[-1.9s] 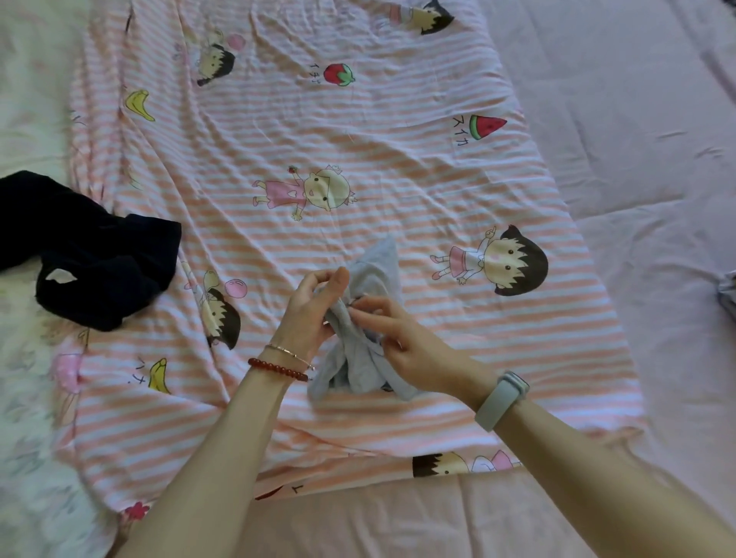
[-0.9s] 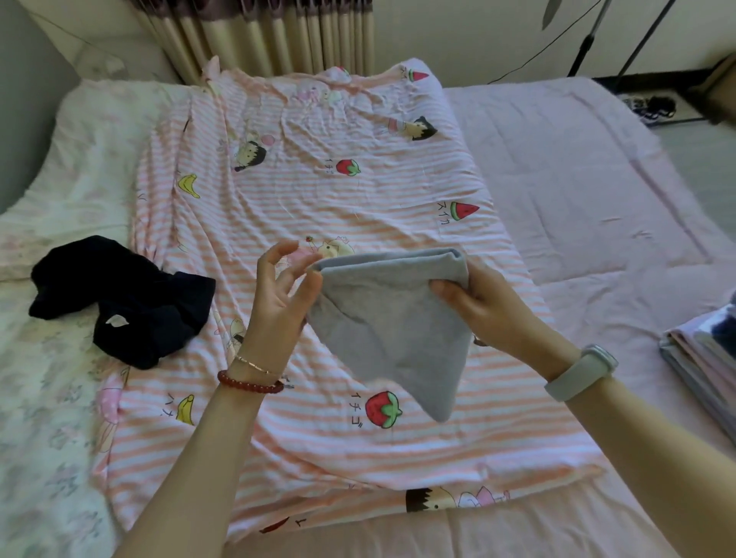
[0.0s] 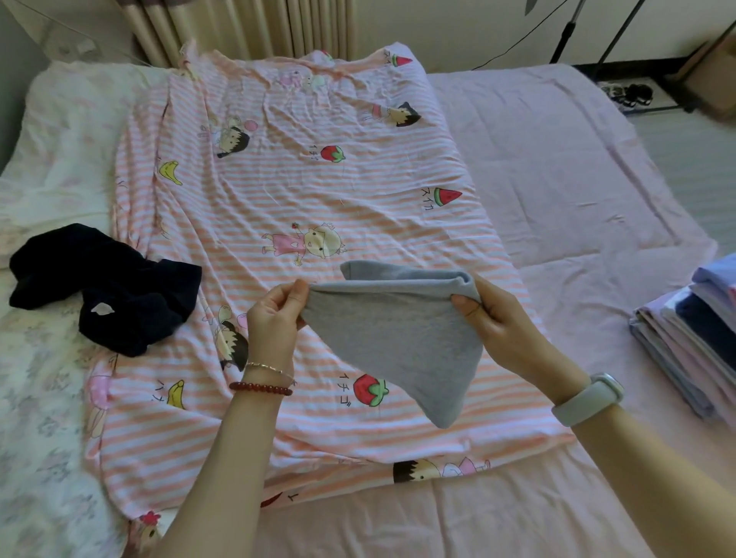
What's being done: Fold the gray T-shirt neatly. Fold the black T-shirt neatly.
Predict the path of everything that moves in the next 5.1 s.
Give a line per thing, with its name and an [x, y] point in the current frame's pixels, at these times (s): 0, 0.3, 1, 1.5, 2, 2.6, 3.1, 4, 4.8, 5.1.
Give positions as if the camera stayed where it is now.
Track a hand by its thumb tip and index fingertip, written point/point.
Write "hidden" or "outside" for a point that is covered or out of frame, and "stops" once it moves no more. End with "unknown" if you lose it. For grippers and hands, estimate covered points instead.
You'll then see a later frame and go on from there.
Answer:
gray T-shirt: [403, 334] [400, 338] [381, 348] [382, 371] [368, 373] [429, 428] [617, 476] outside outside outside
left hand: [302, 278]/[313, 285] [316, 286]/[330, 270] [342, 359]/[333, 360] [349, 371]/[348, 366] [340, 409]/[332, 420] [374, 410]/[362, 392] [571, 421]/[563, 400] outside outside/[733, 327] [590, 529]/[518, 479]
right hand: [450, 287]/[436, 287] [440, 290]/[428, 297] [421, 337]/[432, 328] [399, 411]/[402, 404] [391, 321]/[400, 317] [487, 406]/[485, 404] outside outside outside [707, 504]/[667, 462]

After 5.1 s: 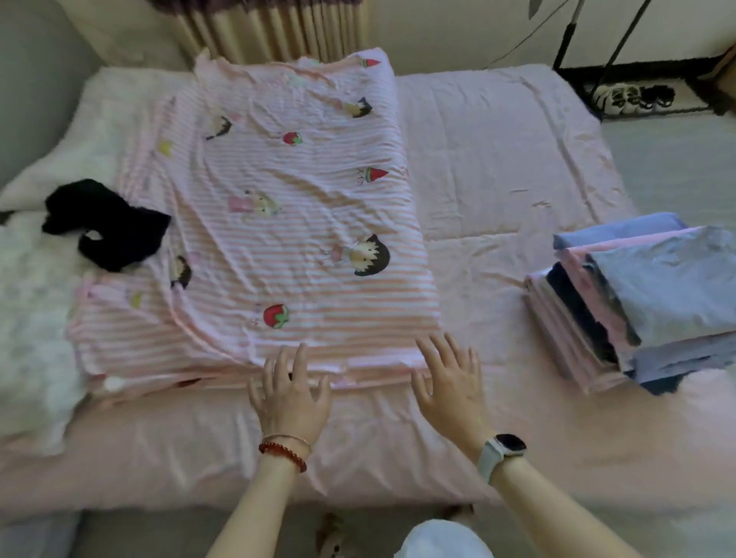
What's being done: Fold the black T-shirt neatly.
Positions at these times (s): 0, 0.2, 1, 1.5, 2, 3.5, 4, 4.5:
black collared T-shirt: [109, 223] [109, 223] [109, 223] [101, 224] [147, 338] [269, 282] [277, 333] [291, 336]
left hand: [327, 376]/[305, 350] [176, 432]/[155, 407] [119, 323]/[108, 312] [123, 329]/[110, 315] [136, 364]/[149, 356] [272, 271]/[267, 233] [278, 319]/[280, 289] [261, 303]/[263, 315]
right hand: [415, 371]/[416, 351] [288, 396]/[297, 371] [147, 276]/[131, 254] [138, 266]/[128, 261] [195, 398]/[196, 395] [308, 261]/[305, 251] [294, 289]/[274, 283] [322, 322]/[335, 297]

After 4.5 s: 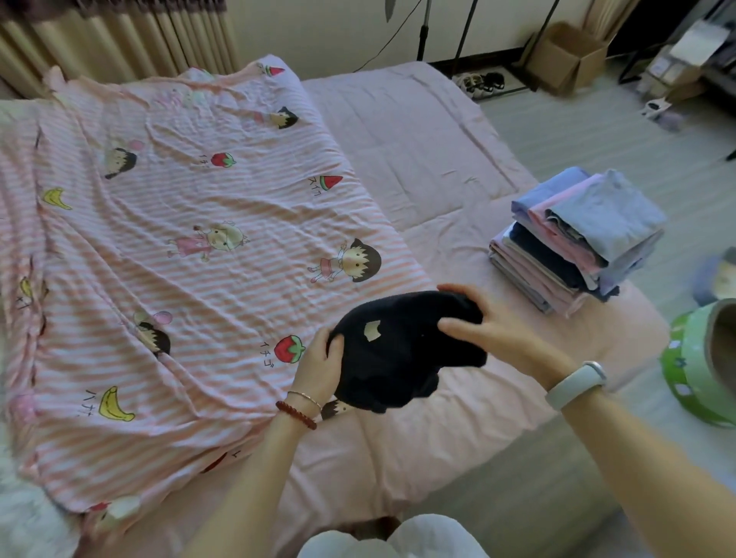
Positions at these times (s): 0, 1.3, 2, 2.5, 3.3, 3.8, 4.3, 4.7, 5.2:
black collared T-shirt: [403, 347] [321, 336] [307, 327] [311, 338] [293, 292] [294, 297] [303, 291] [302, 290] [295, 295]
left hand: [339, 331]/[345, 341] [243, 261]/[247, 271] [296, 404]/[293, 418] [266, 442]/[260, 456] [203, 308]/[211, 306] [293, 335]/[272, 321] [324, 319]/[316, 295] [286, 294]/[287, 268] [250, 280]/[249, 275]
right hand: [435, 322]/[433, 296] [366, 243]/[358, 250] [378, 367]/[382, 371] [407, 392]/[406, 397] [367, 258]/[363, 260] [370, 271]/[370, 271] [390, 257]/[392, 252] [330, 282]/[319, 273] [318, 258]/[309, 244]

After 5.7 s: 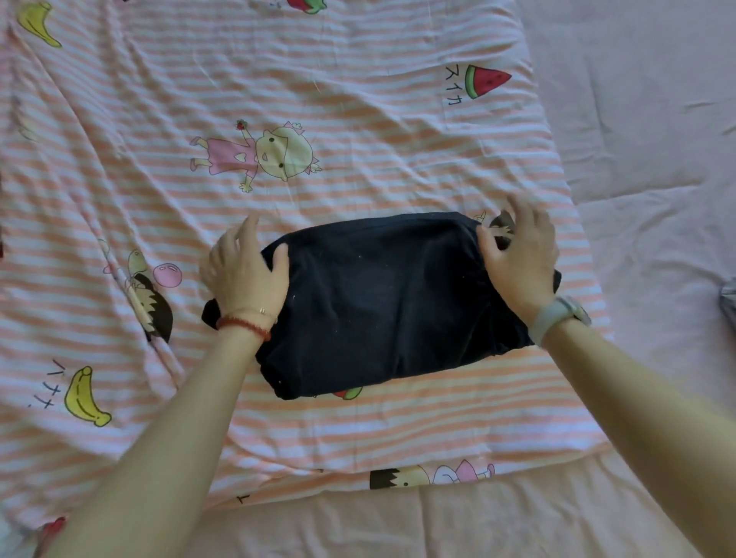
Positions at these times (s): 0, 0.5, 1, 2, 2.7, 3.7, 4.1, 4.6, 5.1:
black collared T-shirt: [379, 301] [372, 295] [303, 302] [296, 328] [285, 329] [297, 321] [299, 317] [311, 311] [309, 355]
left hand: [280, 244]/[252, 217] [341, 347]/[321, 306] [214, 336]/[236, 324] [248, 326]/[252, 306] [241, 373]/[232, 362] [252, 354]/[246, 349] [239, 312]/[232, 306] [287, 297]/[241, 282] [286, 304]/[288, 283]
right hand: [483, 223]/[510, 190] [474, 306]/[493, 289] [287, 336]/[285, 302] [251, 279]/[229, 270] [286, 243]/[254, 262] [280, 239]/[258, 214] [290, 291]/[277, 267] [336, 255]/[359, 217] [385, 326]/[391, 334]

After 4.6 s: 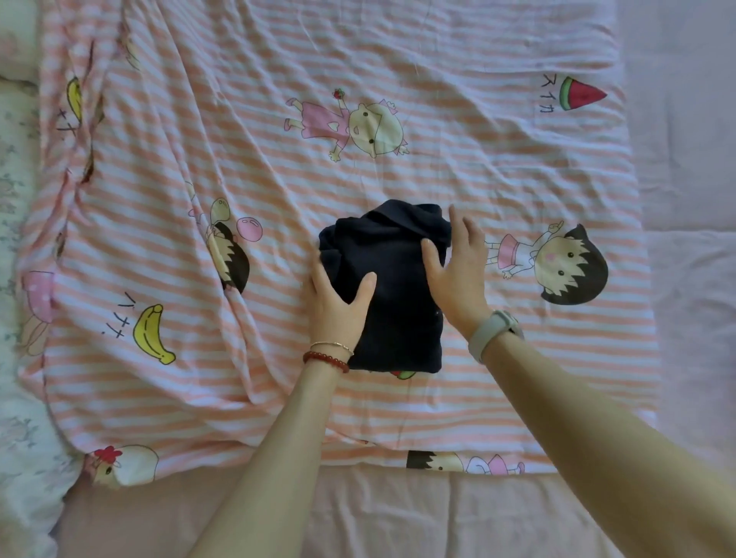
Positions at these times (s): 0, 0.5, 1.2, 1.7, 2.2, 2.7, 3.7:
black collared T-shirt: [388, 288] [377, 330] [361, 330] [398, 360] [549, 524] outside outside
left hand: [370, 271]/[322, 248] [367, 277]/[365, 257] [286, 355]/[300, 366] [336, 344]/[325, 346] [461, 450]/[458, 446] outside outside
right hand: [424, 238]/[450, 205] [467, 314]/[470, 323] [389, 281]/[389, 272] [449, 344]/[445, 343] [660, 530]/[645, 511] outside outside

